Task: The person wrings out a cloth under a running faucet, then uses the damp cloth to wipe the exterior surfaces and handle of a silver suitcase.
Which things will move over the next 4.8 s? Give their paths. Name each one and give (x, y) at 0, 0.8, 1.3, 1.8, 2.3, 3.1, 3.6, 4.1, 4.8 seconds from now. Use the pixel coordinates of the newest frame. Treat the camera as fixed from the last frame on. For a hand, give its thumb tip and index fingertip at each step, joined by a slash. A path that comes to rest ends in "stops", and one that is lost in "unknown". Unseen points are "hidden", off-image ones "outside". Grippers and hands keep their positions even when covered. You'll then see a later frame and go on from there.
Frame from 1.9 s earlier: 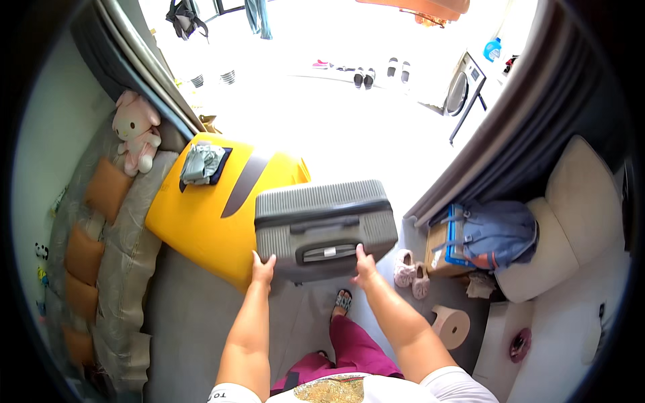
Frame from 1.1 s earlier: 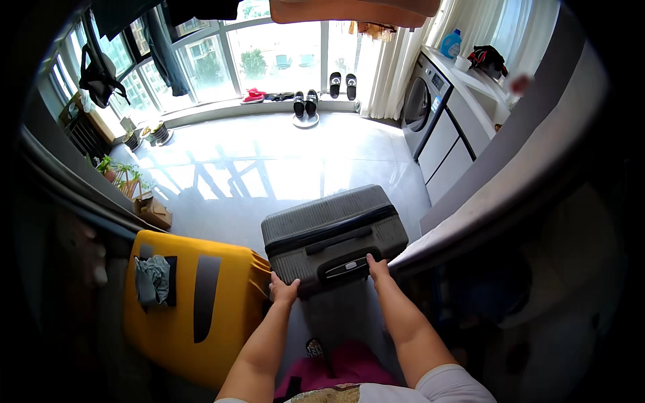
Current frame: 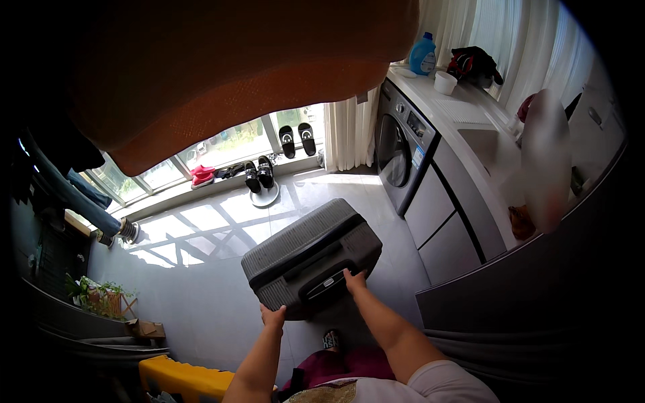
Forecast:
silver ribbed suitcase: (311, 258) (330, 161) (325, 158) (324, 176) (344, 163) hidden hidden hidden hidden
orange-brown cloth: (521, 222) (521, 222) (521, 222) (521, 222) (520, 220) (523, 129) (507, 134) (511, 144) (505, 139)
left hand: (284, 307)/(260, 303) (330, 188)/(309, 173) (325, 185)/(301, 173) (316, 199)/(291, 188) (371, 177)/(364, 159) (497, 143)/(499, 155) (499, 138)/(504, 148) (505, 146)/(510, 159) (499, 141)/(502, 154)
right hand: (341, 268)/(366, 269) (400, 217)/(404, 213) (414, 198)/(414, 199) (463, 175)/(460, 175) (510, 225)/(523, 222) (526, 152)/(529, 149) (526, 148)/(533, 155) (531, 155)/(533, 160) (510, 149)/(508, 154)

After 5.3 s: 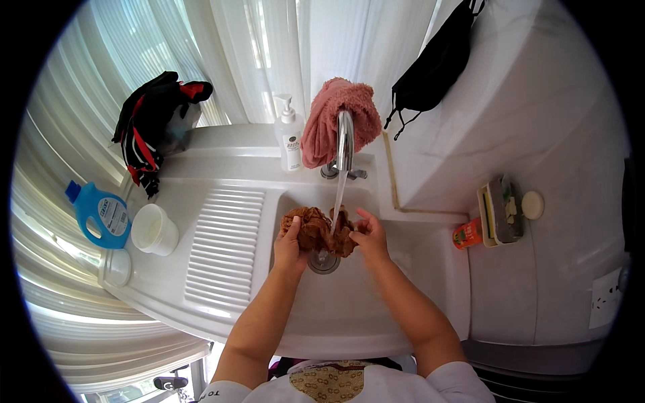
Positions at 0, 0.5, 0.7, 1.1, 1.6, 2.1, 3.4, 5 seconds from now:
orange-brown cloth: (321, 232) (328, 239) (336, 237) (334, 234) (336, 239) (329, 239) (332, 237) (337, 254)
left hand: (294, 216)/(302, 213) (324, 227)/(329, 223) (305, 230)/(299, 221) (314, 221)/(329, 223) (314, 221)/(336, 225) (310, 217)/(324, 224) (319, 220)/(326, 219) (330, 239)/(344, 237)
right hand: (349, 233)/(356, 211) (338, 247)/(337, 232) (343, 225)/(342, 215) (350, 219)/(341, 209) (349, 218)/(343, 210) (319, 236)/(331, 227) (342, 217)/(351, 204) (338, 235)/(335, 230)

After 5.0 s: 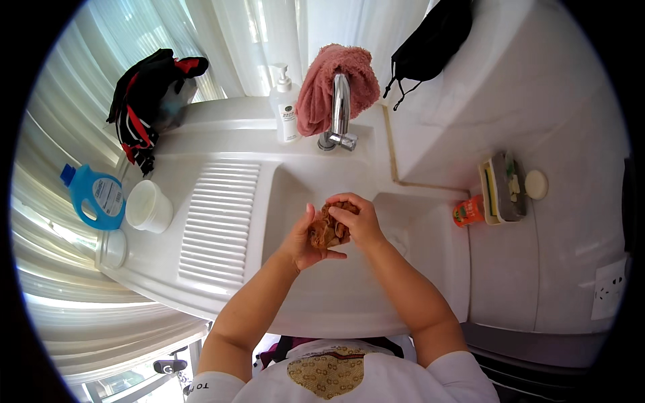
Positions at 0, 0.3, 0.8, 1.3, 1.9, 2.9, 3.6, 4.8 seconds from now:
orange-brown cloth: (331, 227) (325, 247) (329, 256) (316, 235) (258, 227) outside outside outside
left hand: (323, 211)/(339, 210) (348, 256)/(344, 247) (344, 269)/(339, 260) (320, 238)/(317, 226) (220, 237)/(229, 217) outside outside (246, 402)/outside
right hand: (332, 208)/(329, 203) (311, 232)/(317, 237) (321, 240)/(335, 244) (328, 228)/(326, 216) (316, 202)/(294, 187) outside outside outside

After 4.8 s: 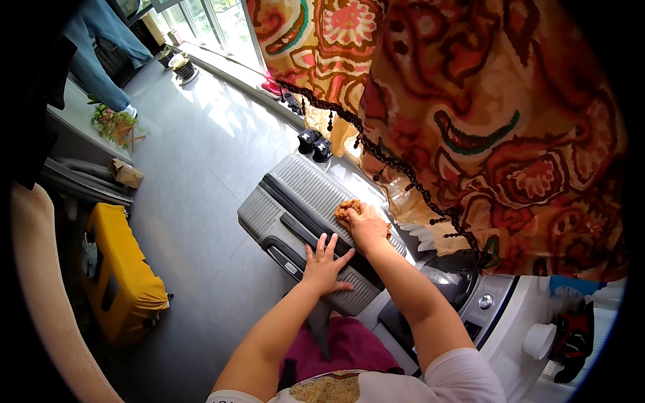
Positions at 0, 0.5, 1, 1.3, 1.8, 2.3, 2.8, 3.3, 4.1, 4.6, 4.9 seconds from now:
silver ribbed suitcase: (319, 232) (341, 226) (321, 229) (319, 231) (324, 232) (320, 233) (319, 234) (318, 235) (324, 235) (319, 233) (319, 234)
orange-brown cloth: (353, 214) (384, 229) (358, 197) (356, 242) (339, 190) (352, 186) (346, 202) (346, 230) (357, 195) (335, 199) (331, 199)
left hand: (351, 289)/(353, 251) (359, 284)/(374, 252) (331, 291)/(347, 269) (331, 289)/(345, 268) (336, 289)/(347, 271) (336, 288)/(345, 271) unknown
right hand: (351, 220)/(353, 216) (377, 241)/(382, 231) (354, 202)/(357, 194) (350, 256)/(352, 248) (342, 195)/(343, 185) (350, 191)/(351, 189) (348, 213)/(346, 198) (344, 240)/(345, 226) (352, 203)/(349, 189) (334, 210)/(333, 205) (332, 212)/(327, 204)

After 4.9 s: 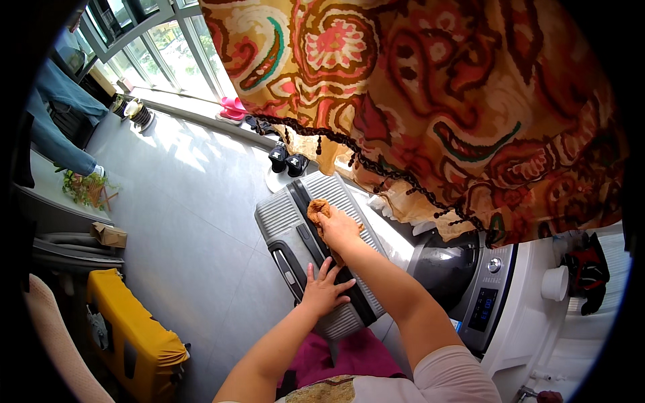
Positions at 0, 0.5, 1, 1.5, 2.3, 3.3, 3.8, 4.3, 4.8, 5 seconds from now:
silver ribbed suitcase: (321, 252) (320, 254) (319, 255) (323, 252) (321, 254) (306, 247) (310, 256) stops
orange-brown cloth: (321, 213) (323, 216) (363, 243) (341, 248) (335, 247) (351, 273) (347, 241) (360, 211) (351, 207) (370, 220)
right hand: (325, 225)/(319, 218) (319, 231)/(315, 215) (361, 252)/(358, 241) (342, 266)/(339, 260) (340, 256)/(341, 250) (353, 267)/(354, 257) (334, 254)/(339, 241) (364, 214)/(364, 213) (353, 215)/(357, 214) (371, 229)/(373, 228)

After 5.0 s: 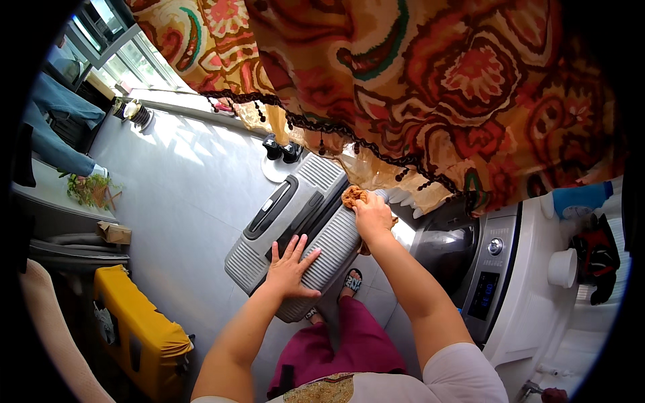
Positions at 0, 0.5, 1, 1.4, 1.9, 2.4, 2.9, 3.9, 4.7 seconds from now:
silver ribbed suitcase: (297, 238) (292, 223) (286, 220) (287, 221) (287, 221) (286, 221) (291, 217) stops
orange-brown cloth: (356, 199) (346, 239) (336, 203) (341, 208) (312, 196) (278, 180) (355, 212) (375, 213) (332, 194)
left hand: (317, 295)/(318, 250) (316, 272)/(307, 226) (327, 274)/(314, 231) (326, 278)/(317, 235) unknown
right hand: (357, 209)/(359, 208) (344, 241)/(351, 240) (337, 213)/(334, 210) (341, 216)/(334, 206) (317, 203)/(312, 201) (279, 187)/(277, 184) (358, 216)/(356, 213) (335, 207)/(335, 206) (333, 200)/(331, 199)

